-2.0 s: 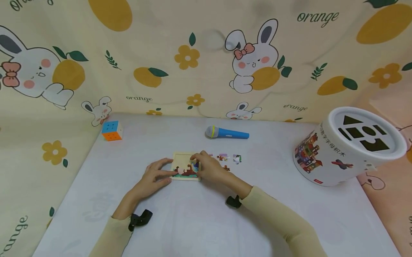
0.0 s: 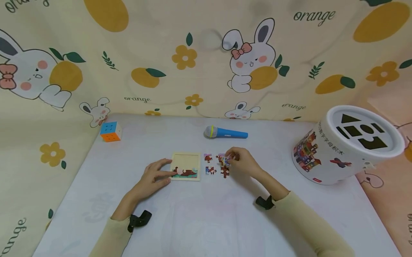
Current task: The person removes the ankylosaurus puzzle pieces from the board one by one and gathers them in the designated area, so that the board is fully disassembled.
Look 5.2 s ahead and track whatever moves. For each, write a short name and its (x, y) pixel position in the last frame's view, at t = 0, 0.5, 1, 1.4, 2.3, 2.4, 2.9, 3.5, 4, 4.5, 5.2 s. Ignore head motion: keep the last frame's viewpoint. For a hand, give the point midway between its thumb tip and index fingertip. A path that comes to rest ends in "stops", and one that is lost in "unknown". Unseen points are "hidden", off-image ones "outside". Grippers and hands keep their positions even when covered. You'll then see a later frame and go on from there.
blue and orange puzzle piece: (224, 161) (239, 169) (238, 172) stops
right hand: (230, 159) (246, 166) (244, 168) (245, 168) (245, 167) (245, 166) (212, 165) (180, 169) (182, 170) (181, 170) (185, 171)

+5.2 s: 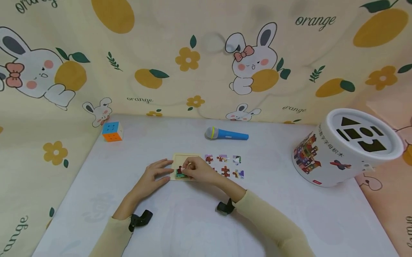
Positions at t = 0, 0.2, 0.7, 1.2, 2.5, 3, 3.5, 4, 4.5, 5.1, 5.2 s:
green and brown corner puzzle piece: (180, 173) (190, 176) (207, 186) (210, 188) stops
mostly brown edge puzzle piece: (186, 174) (186, 174) (186, 174) (186, 174) (185, 174) (185, 174) (185, 174) (190, 171) (219, 181) (226, 188) (227, 189)
right hand: (186, 171) (197, 176) (214, 187) (218, 189) (189, 173) (190, 174) (191, 172) (196, 167) (225, 177) (232, 186) (232, 186)

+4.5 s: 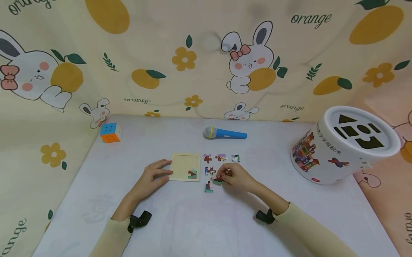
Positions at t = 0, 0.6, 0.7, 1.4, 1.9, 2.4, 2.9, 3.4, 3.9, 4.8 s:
mostly brown edge puzzle piece: (218, 181) (225, 188) stops
teal corner puzzle piece: (192, 174) (192, 174) (192, 174) (192, 174) (192, 174) (192, 174) (192, 175) (191, 174) (212, 170) (239, 188)
right hand: (224, 177) (231, 185) (231, 185) (227, 175) (199, 171) (193, 174) (194, 170) (194, 173) (219, 166) (243, 184)

